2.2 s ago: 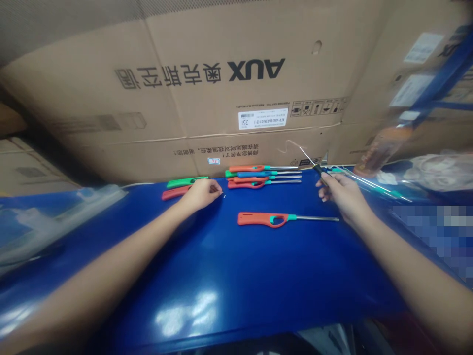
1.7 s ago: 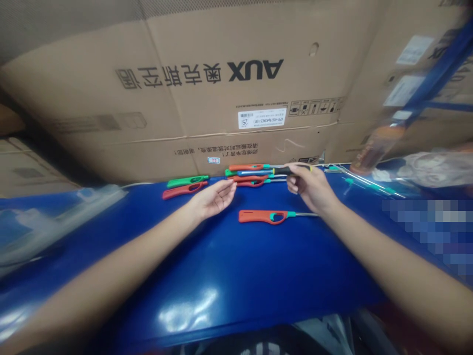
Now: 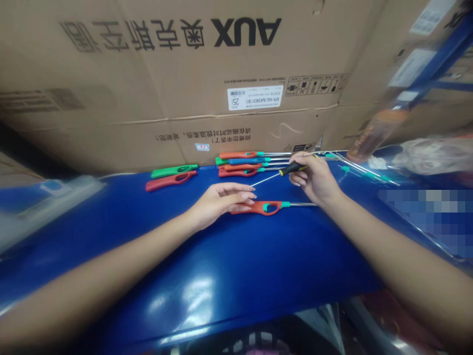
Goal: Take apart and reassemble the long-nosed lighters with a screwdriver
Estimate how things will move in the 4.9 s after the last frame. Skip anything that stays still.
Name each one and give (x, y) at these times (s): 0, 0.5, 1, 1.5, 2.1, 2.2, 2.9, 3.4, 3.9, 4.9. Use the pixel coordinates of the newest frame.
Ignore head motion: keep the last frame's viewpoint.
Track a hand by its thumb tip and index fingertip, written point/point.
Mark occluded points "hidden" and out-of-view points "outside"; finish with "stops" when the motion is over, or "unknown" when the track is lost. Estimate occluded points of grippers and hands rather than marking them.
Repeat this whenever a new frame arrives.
black and yellow screwdriver: (289, 170) (288, 172) (288, 173) (288, 175) (294, 173) (295, 172) (294, 170) (289, 167) (282, 173) (271, 186)
orange long-nosed lighter: (262, 207) (262, 207) (263, 207) (263, 208) (263, 208) (263, 208) (263, 208) (262, 207) (274, 215) (269, 216)
left hand: (251, 197)/(254, 190) (252, 201)/(251, 196) (252, 203)/(250, 199) (254, 207)/(256, 205) (239, 179)/(244, 199) (242, 182)/(247, 198) (245, 191)/(245, 199) (244, 214)/(251, 203) (264, 235)/(267, 215) (264, 236)/(265, 219)
right hand: (294, 160)/(295, 163) (292, 162)/(293, 166) (290, 164)/(292, 168) (283, 164)/(285, 157) (298, 150)/(299, 152) (298, 148)/(300, 151) (296, 150)/(297, 153) (289, 162)/(297, 143) (274, 182)/(289, 145) (264, 199)/(272, 163)

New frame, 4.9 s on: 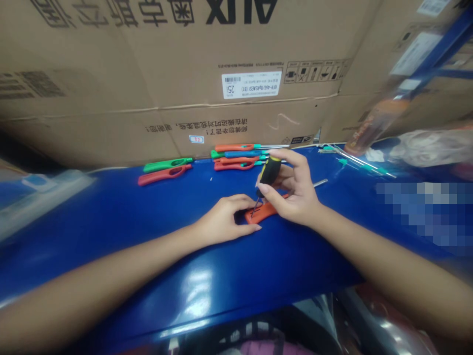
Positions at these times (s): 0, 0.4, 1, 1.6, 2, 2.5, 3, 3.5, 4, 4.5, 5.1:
black and yellow screwdriver: (268, 178) (261, 182) (258, 179) (263, 186) (254, 183) stops
right hand: (260, 192)/(269, 154) (250, 198)/(252, 161) (255, 174)/(242, 165) (255, 177)/(243, 167) (255, 168)/(244, 161) (250, 177)/(234, 170) (252, 176)/(240, 168) (252, 179)/(240, 167) (252, 186)/(231, 173) (255, 183)/(238, 168) (254, 185)/(240, 170)

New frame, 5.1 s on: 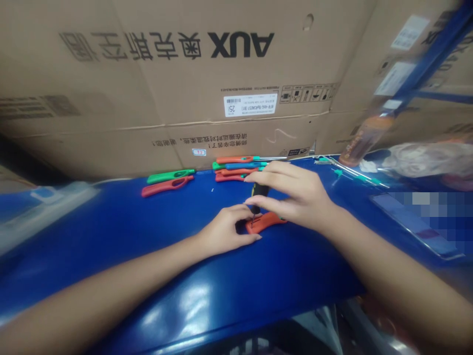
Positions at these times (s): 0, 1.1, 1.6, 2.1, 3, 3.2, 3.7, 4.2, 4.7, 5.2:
black and yellow screwdriver: (257, 196) (262, 197) (257, 196) (331, 148) (318, 183) (318, 184) (321, 179) (320, 176) (322, 176) (330, 179)
orange long-nosed lighter: (269, 220) (271, 218) (265, 220) (263, 215) (243, 155) (243, 156) (239, 158) stops
red lighter casing half: (167, 186) (167, 186) (167, 186) (167, 186) (167, 186) (167, 186) (167, 186) (186, 210) (203, 230) (256, 216)
left hand: (260, 237)/(260, 222) (261, 237)/(263, 218) (259, 234)/(262, 224) (243, 227)/(252, 219) (228, 155)/(232, 156) (227, 157)/(230, 155) (187, 176)/(180, 173) unknown
right hand: (255, 199)/(242, 185) (261, 196)/(243, 188) (254, 200)/(248, 191) (325, 149)/(336, 145) (317, 189)/(308, 183) (316, 189)/(309, 183) (316, 182)/(313, 179) (314, 183)/(311, 181) (312, 184)/(310, 177) (276, 194)/(270, 185)

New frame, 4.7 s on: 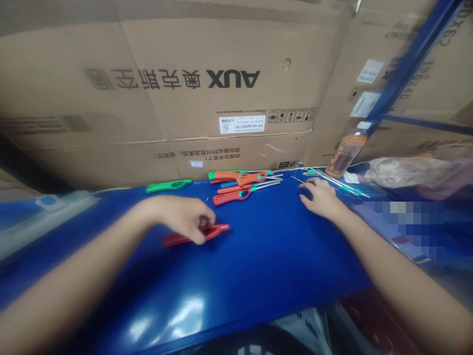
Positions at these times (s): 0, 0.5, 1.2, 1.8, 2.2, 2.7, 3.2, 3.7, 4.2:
orange long-nosed lighter: (249, 179) (249, 179) (235, 179) (240, 181) stops
red lighter casing half: (197, 236) (248, 224) (248, 224) (243, 223) (249, 218) (254, 220) (261, 226) (261, 224) (254, 218)
left hand: (201, 239)/(205, 237) (241, 215)/(242, 201) (226, 198)/(225, 190) (228, 221)/(225, 211) (240, 226)/(241, 218) (243, 223)/(247, 214) (240, 209)/(243, 203) (251, 230)/(256, 220) (246, 226)/(251, 215)
right hand: (300, 194)/(297, 188) (265, 203)/(259, 194) (243, 182)/(241, 175) (246, 235)/(248, 218) (262, 224)/(262, 215) (278, 227)/(277, 226) (276, 218)/(272, 220) (326, 182)/(327, 177) (329, 187)/(328, 183)

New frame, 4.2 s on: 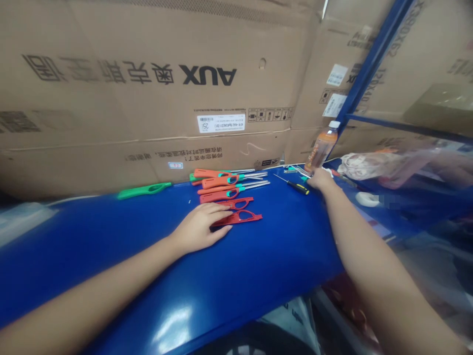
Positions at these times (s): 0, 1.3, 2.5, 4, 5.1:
small igniter with white wire: hidden (244, 207) (233, 208) (237, 223) (236, 217)
left hand: (230, 227)/(235, 216) (231, 228)/(235, 217) (227, 215)/(223, 214) (232, 229)/(238, 225) (228, 214)/(231, 208)
right hand: (308, 183)/(306, 179) (261, 201)/(255, 200) (249, 209)/(252, 215) (249, 219)/(250, 222) (249, 217)/(248, 217)

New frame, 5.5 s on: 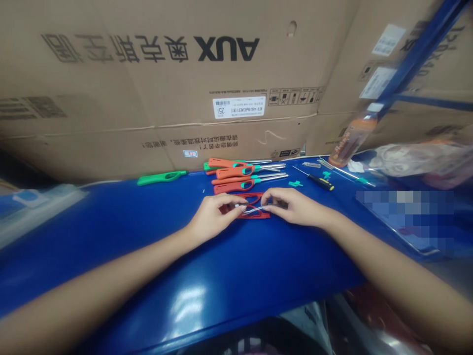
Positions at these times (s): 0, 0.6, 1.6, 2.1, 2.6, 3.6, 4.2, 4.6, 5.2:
left hand: (245, 207)/(247, 203) (243, 207)/(247, 202) (237, 207)/(244, 205) (237, 211)/(244, 210) (238, 211)/(244, 210) (242, 208)/(246, 209) (241, 210)/(245, 211) (240, 213)/(242, 214) (243, 219)/(247, 214)
right hand: (264, 209)/(262, 208) (263, 207)/(264, 206) (268, 214)/(262, 210) (269, 215)/(263, 217) (268, 216)/(263, 217) (271, 213)/(271, 217) (271, 213)/(272, 217) (272, 213)/(272, 218) (266, 217)/(263, 214)

